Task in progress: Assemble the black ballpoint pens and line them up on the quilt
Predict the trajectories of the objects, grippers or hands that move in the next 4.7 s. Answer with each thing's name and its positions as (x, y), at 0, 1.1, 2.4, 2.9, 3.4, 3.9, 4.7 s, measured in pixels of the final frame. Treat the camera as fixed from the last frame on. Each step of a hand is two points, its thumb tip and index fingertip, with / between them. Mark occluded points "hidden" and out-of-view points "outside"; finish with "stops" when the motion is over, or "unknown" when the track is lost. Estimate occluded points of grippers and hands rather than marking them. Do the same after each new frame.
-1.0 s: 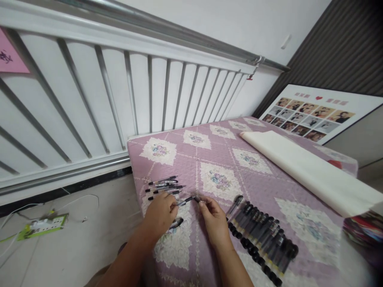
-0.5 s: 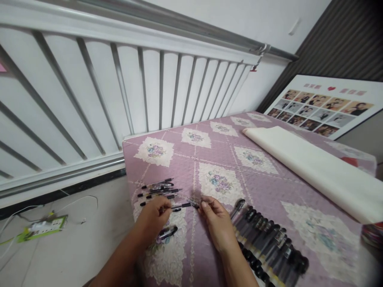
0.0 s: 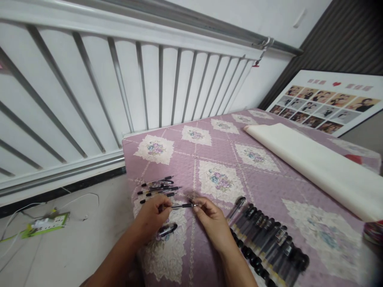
clear and black pen cap: hidden (191, 200) (191, 200) (191, 200) (195, 202) (195, 203) (200, 201)
right hand: (194, 206)/(192, 202) (192, 210)/(192, 209) (193, 207)/(193, 211) (194, 207)/(193, 209) (201, 202)/(198, 200) (197, 208)/(195, 200) (204, 202)/(203, 196)

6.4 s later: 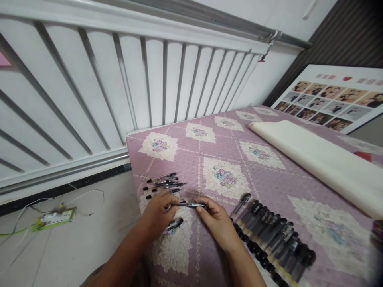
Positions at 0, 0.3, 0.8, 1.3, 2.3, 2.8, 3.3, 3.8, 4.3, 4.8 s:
black ballpoint pen with clear barrel: (184, 204) (185, 202) (188, 204) (200, 213) (226, 215) (241, 202) (242, 205) (244, 210) stops
clear and black pen cap: (196, 206) (199, 202) (200, 202) (209, 208) (235, 209) (248, 198) (250, 200) (253, 204) stops
left hand: (175, 206)/(179, 207) (172, 198)/(176, 196) (179, 207)/(184, 200) (186, 225)/(191, 213) (221, 228)/(219, 216) (234, 209)/(233, 203) (235, 209)/(235, 205) (240, 210)/(241, 209) (236, 209)/(235, 205) (221, 266)/(219, 254)
right hand: (196, 206)/(194, 201) (199, 203)/(197, 197) (201, 202)/(199, 196) (210, 211)/(209, 195) (346, 235)/(326, 223) (337, 224)/(317, 213) (332, 223)/(312, 213) (329, 221)/(311, 213) (321, 218)/(304, 210) (316, 219)/(298, 209)

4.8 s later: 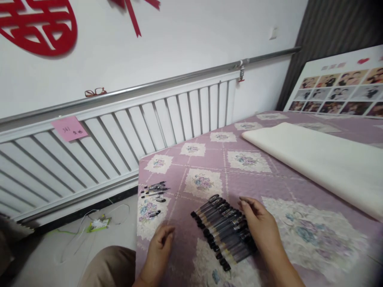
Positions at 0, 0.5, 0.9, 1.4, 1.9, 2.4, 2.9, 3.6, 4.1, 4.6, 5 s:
black ballpoint pen with clear barrel: (153, 194) (153, 194) (153, 194) (153, 194) (153, 194) (153, 194) (154, 194) (153, 196) (151, 196) (157, 229) (158, 239)
clear and black pen cap: (154, 214) (155, 213) (162, 202) (165, 207) stops
left hand: (171, 232)/(175, 229) (154, 215)/(156, 210) (159, 206)/(162, 201) (158, 203)/(160, 202) (159, 197)/(161, 196) (155, 196)/(157, 192) (157, 196)/(160, 193) (158, 199)/(160, 197) (158, 198)/(160, 200) (170, 226)/(170, 227) (174, 232)/(173, 234)
right hand: (242, 201)/(239, 198) (233, 202)/(231, 198) (223, 204)/(221, 199) (196, 210)/(193, 207) (180, 224)/(174, 223) (181, 224)/(174, 224) (181, 224)/(175, 224) (183, 224)/(177, 223) (182, 224)/(177, 223) (172, 230)/(169, 226) (171, 234)/(169, 231)

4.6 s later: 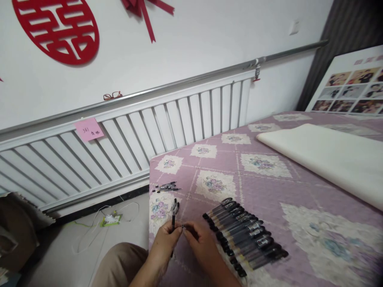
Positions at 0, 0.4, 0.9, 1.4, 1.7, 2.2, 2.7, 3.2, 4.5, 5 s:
black ballpoint pen with clear barrel: (173, 226) (175, 236) (174, 241) (178, 248) stops
small silver pen tip: (182, 226) (183, 233) (190, 233) (193, 241) (191, 241) (189, 243) stops
left hand: (183, 227)/(182, 228) (187, 233)/(186, 235) (176, 237)/(181, 232) (179, 247)/(184, 243) stops
right hand: (185, 231)/(181, 227) (184, 234)/(181, 231) (191, 232)/(186, 230) (194, 240)/(189, 234) (193, 241)/(189, 241) (193, 243)/(188, 243) (192, 246)/(186, 245) (191, 246)/(187, 248) (190, 247)/(188, 247) (187, 246)/(187, 245)

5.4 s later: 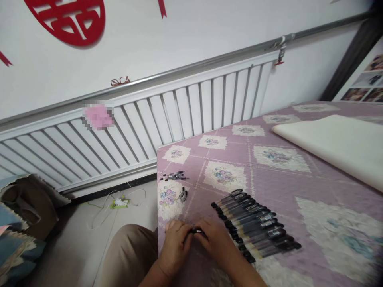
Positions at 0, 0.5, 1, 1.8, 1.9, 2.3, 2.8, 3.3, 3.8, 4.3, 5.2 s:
black ballpoint pen with clear barrel: (190, 230) (189, 229) (184, 223) (187, 224) (187, 224) (186, 225) (183, 223) (183, 223) (184, 226) (184, 226) (231, 200)
clear and black pen cap: (185, 196) (185, 196) (185, 196) (191, 202) (195, 210) (205, 218) (206, 218) (204, 219) (194, 225) (193, 225) (238, 194)
small silver pen tip: (198, 230) (201, 228) (195, 221) (195, 223) (195, 223) (195, 223) (194, 220) (194, 220) hidden hidden hidden
left hand: (190, 233)/(195, 228) (185, 229)/(190, 229) (178, 224)/(180, 223) (184, 207)/(185, 208) (187, 214)/(189, 214) (181, 224)/(183, 215) (178, 227)/(181, 226) (178, 227)/(182, 226) (179, 228)/(183, 228) (180, 229)/(183, 230) (232, 212)/(234, 213)
right hand: (197, 233)/(194, 230) (201, 227)/(202, 232) (203, 224)/(199, 219) (207, 218)/(202, 209) (207, 217)/(204, 204) (208, 217)/(204, 214) (210, 216)/(207, 212) (208, 217)/(204, 214) (201, 226)/(195, 223) (200, 228)/(192, 222) (282, 205)/(276, 201)

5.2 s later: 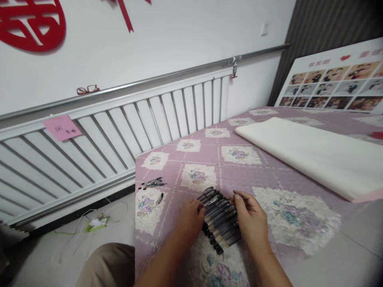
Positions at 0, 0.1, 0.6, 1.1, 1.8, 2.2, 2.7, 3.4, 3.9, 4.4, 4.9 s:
clear and black pen cap: (160, 199) (160, 199) (160, 199) (161, 197) (165, 200) (165, 200) (169, 204) (172, 208) stops
small bunch of black pens and pen parts: (153, 183) (153, 183) (153, 183) (153, 183) (156, 182) (157, 189) (164, 207) (166, 207) (166, 214) (165, 215) (163, 216)
left hand: (203, 208)/(204, 209) (206, 208)/(208, 208) (207, 207)/(209, 206) (159, 200)/(158, 194) (158, 182)/(156, 176) (160, 191)/(160, 186) (161, 213)/(166, 199) (173, 251)/(176, 217) (163, 207)/(163, 208) (161, 204)/(161, 209) (170, 235)/(172, 237)
right hand: (236, 195)/(233, 192) (240, 195)/(238, 191) (238, 193)/(235, 190) (215, 196)/(213, 193) (172, 227)/(166, 228) (172, 227)/(166, 226) (175, 224)/(169, 223) (180, 219)/(175, 220) (181, 217)/(176, 218) (181, 218)/(175, 217) (173, 231)/(173, 236)

